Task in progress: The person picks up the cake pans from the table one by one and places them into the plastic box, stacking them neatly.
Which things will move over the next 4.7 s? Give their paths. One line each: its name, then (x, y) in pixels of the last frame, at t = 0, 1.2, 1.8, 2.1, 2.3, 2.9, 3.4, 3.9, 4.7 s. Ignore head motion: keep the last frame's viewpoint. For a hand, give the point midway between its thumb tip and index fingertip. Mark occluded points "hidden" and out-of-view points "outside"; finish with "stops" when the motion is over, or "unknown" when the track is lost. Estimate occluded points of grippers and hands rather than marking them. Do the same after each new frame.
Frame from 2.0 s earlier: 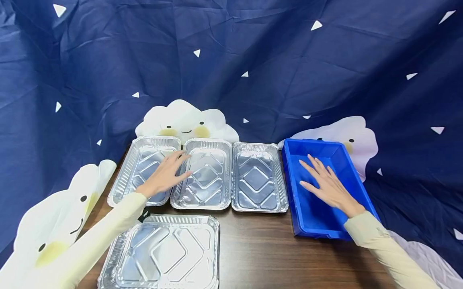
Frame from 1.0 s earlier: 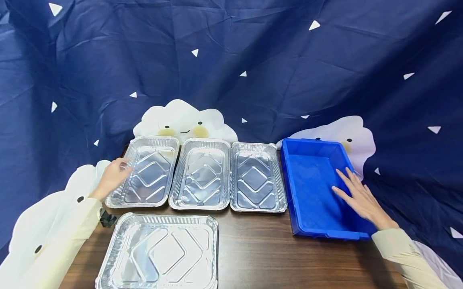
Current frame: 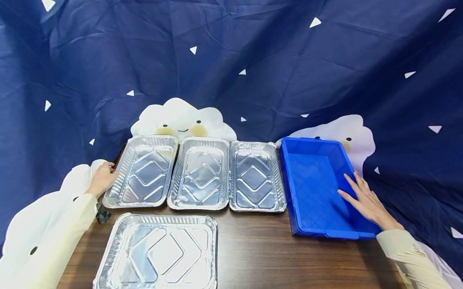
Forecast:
rectangular aluminum foil cake pan: (143, 172) (141, 172) (142, 170) (141, 164) (145, 163) (169, 163) (198, 160) (232, 164) (277, 173)
left hand: (120, 168) (119, 169) (119, 164) (120, 161) (124, 160) (147, 159) (175, 155) (209, 158) (252, 163)

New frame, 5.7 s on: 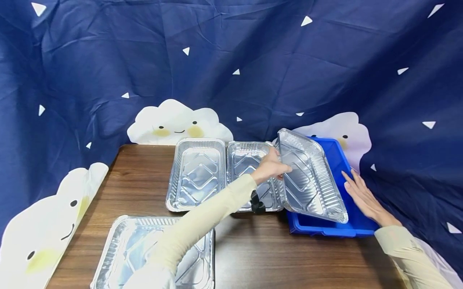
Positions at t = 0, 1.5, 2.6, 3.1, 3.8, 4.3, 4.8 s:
rectangular aluminum foil cake pan: (309, 176) (321, 185) (317, 187) stops
left hand: (290, 163) (305, 177) (283, 168) (248, 163) (210, 167) (188, 167) (175, 170)

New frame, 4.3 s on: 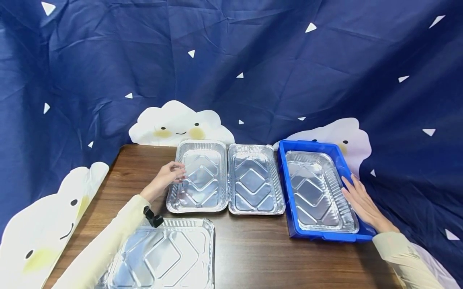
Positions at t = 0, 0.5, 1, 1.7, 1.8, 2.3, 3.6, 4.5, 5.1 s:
rectangular aluminum foil cake pan: (200, 177) (200, 177) (199, 177) (198, 178) (198, 178) (195, 175) (208, 168) (236, 170) (263, 173)
left hand: (190, 169) (176, 171) (177, 171) (180, 173) (180, 173) (176, 171) (187, 163) (213, 163) (239, 163)

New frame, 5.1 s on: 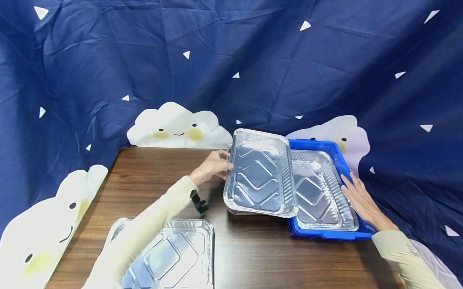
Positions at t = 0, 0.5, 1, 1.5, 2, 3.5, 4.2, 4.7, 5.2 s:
rectangular aluminum foil cake pan: (260, 173) (283, 174) (303, 176) (315, 180) (322, 186) (318, 188) stops
left hand: (237, 163) (258, 162) (279, 163) (293, 169) (300, 176) (306, 183) (288, 168) (265, 168) (248, 170)

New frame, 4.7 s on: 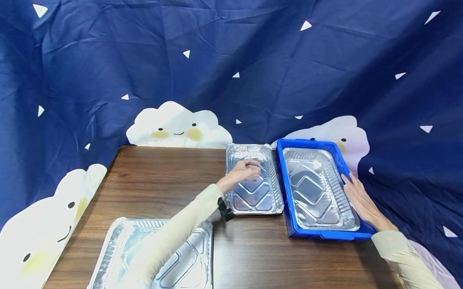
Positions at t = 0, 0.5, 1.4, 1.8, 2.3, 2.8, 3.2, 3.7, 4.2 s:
left hand: (265, 168) (248, 170) (229, 174) (231, 176) (235, 177) (234, 174) (233, 173) (231, 170) (232, 168)

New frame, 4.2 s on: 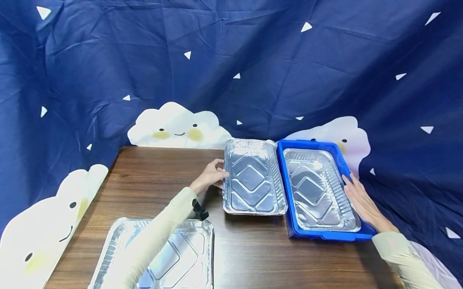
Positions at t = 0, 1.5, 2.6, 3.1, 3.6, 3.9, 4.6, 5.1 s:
rectangular aluminum foil cake pan: (253, 177) (291, 174) (315, 180) (324, 184) (325, 185) (320, 188) stops
left hand: (233, 169) (269, 163) (294, 167) (303, 172) (304, 180) (302, 180) (288, 173) (259, 176)

